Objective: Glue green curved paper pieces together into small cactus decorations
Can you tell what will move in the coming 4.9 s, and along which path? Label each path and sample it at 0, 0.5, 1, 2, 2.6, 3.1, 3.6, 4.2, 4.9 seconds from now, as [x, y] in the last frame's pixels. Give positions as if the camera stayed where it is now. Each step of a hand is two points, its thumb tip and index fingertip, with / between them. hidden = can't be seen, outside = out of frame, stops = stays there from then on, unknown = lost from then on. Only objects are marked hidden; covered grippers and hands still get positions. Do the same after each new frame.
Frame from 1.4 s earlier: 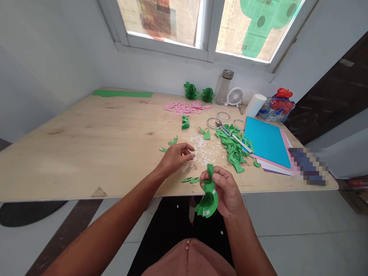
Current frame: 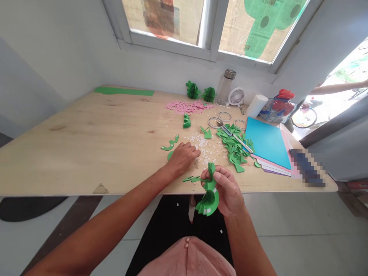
layered green paper cactus stack: [210, 194] [208, 193] [202, 191] [194, 192] [192, 199] [194, 191] [189, 192] stops
curved green paper piece: [192, 179] [192, 179] [192, 179] [185, 178] [182, 188] [175, 189] [180, 189] [189, 187] hidden
left hand: [194, 157]/[196, 160] [192, 159]/[196, 162] [193, 160]/[193, 166] [179, 170]/[179, 170] [189, 181]/[187, 187] [181, 184]/[183, 183] [182, 185]/[178, 181] [188, 186]/[188, 184] [187, 187]/[191, 183]
right hand: [213, 173]/[211, 176] [211, 172]/[209, 176] [205, 172]/[204, 175] [198, 172]/[198, 174] [194, 179]/[193, 181] [197, 173]/[197, 176] [190, 177]/[188, 180] stops

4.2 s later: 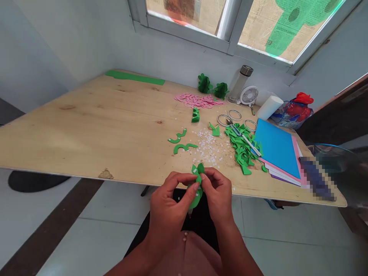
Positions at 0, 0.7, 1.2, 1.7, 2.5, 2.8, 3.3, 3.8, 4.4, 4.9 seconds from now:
left hand: [197, 184]/[197, 182] [196, 185]/[200, 181] [194, 185]/[197, 174] [193, 181]/[197, 173] [193, 180]/[196, 173] [193, 180]/[196, 173] [193, 180]/[196, 172] [192, 178]/[195, 172] [192, 181]/[195, 174] [193, 182]/[196, 175]
right hand: [200, 175]/[196, 175] [198, 177]/[194, 176] [199, 175]/[194, 175] [197, 176]/[193, 177] [197, 177]/[193, 178] [197, 177]/[192, 177] [198, 177]/[192, 174] [198, 176]/[192, 174] [200, 176]/[193, 179] [200, 176]/[194, 182]

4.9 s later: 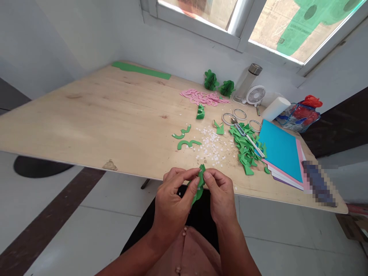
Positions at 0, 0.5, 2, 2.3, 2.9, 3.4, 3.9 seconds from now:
layered green paper cactus stack: [200, 184] [200, 184] [193, 190] [191, 195] [189, 198] [189, 199] [191, 201]
left hand: [198, 179]/[201, 172] [197, 179]/[201, 172] [197, 170]/[200, 164] [198, 177]/[204, 156] [198, 179]/[204, 159] [198, 180]/[201, 169] [198, 178]/[200, 171]
right hand: [204, 174]/[198, 179] [204, 174]/[197, 178] [203, 174]/[196, 177] [201, 176]/[197, 181] stops

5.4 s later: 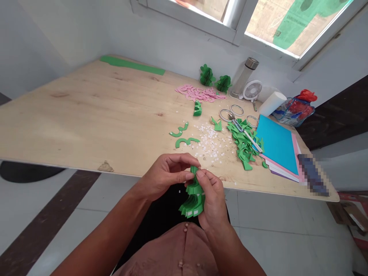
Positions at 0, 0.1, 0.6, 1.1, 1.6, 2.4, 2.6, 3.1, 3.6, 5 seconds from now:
left hand: [195, 177]/[198, 167] [196, 176]/[199, 168] [197, 176]/[200, 167] [197, 177]/[201, 168] [196, 177]/[198, 170] [196, 177]/[198, 171] [196, 178]/[198, 171] [196, 177]/[199, 169] [191, 194]/[195, 185] [193, 195]/[197, 189]

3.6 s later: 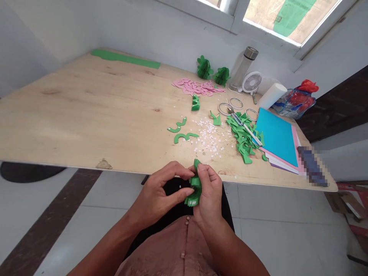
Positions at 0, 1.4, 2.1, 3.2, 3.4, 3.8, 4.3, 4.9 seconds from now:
layered green paper cactus stack: [195, 187] [194, 190] [194, 191] [194, 192] [195, 193] [194, 190] [194, 193] [193, 195]
left hand: [190, 189]/[194, 179] [192, 189]/[197, 184] [191, 190]/[196, 184] [191, 190]/[195, 185] [191, 192]/[196, 189] [188, 188]/[193, 182] [187, 190]/[192, 185] [186, 192]/[191, 188]

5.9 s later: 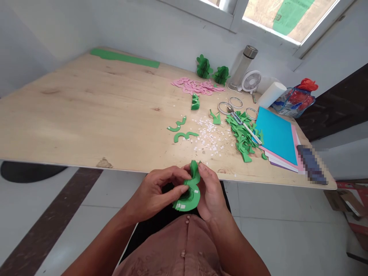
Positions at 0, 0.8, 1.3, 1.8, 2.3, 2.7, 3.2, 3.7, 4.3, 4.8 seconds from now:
layered green paper cactus stack: [191, 191] [192, 194] [188, 187] [189, 186] [189, 186] [190, 186] [190, 186] [192, 186] [192, 185] [191, 180]
left hand: [185, 188]/[190, 183] [185, 192]/[191, 188] [182, 185]/[188, 180] [184, 183]/[189, 177] [185, 183]/[190, 177] [186, 183]/[190, 176] [187, 183]/[190, 177] [189, 184]/[191, 177] [192, 178]/[190, 174] [190, 175]/[189, 173]
right hand: [199, 164]/[187, 168] [201, 165]/[191, 166] [199, 167]/[192, 168] [193, 174]/[191, 173] [192, 175]/[190, 174] [193, 174]/[190, 174] [194, 174]/[193, 175] [195, 174]/[193, 175] [195, 174]/[193, 175] [199, 174]/[199, 170]

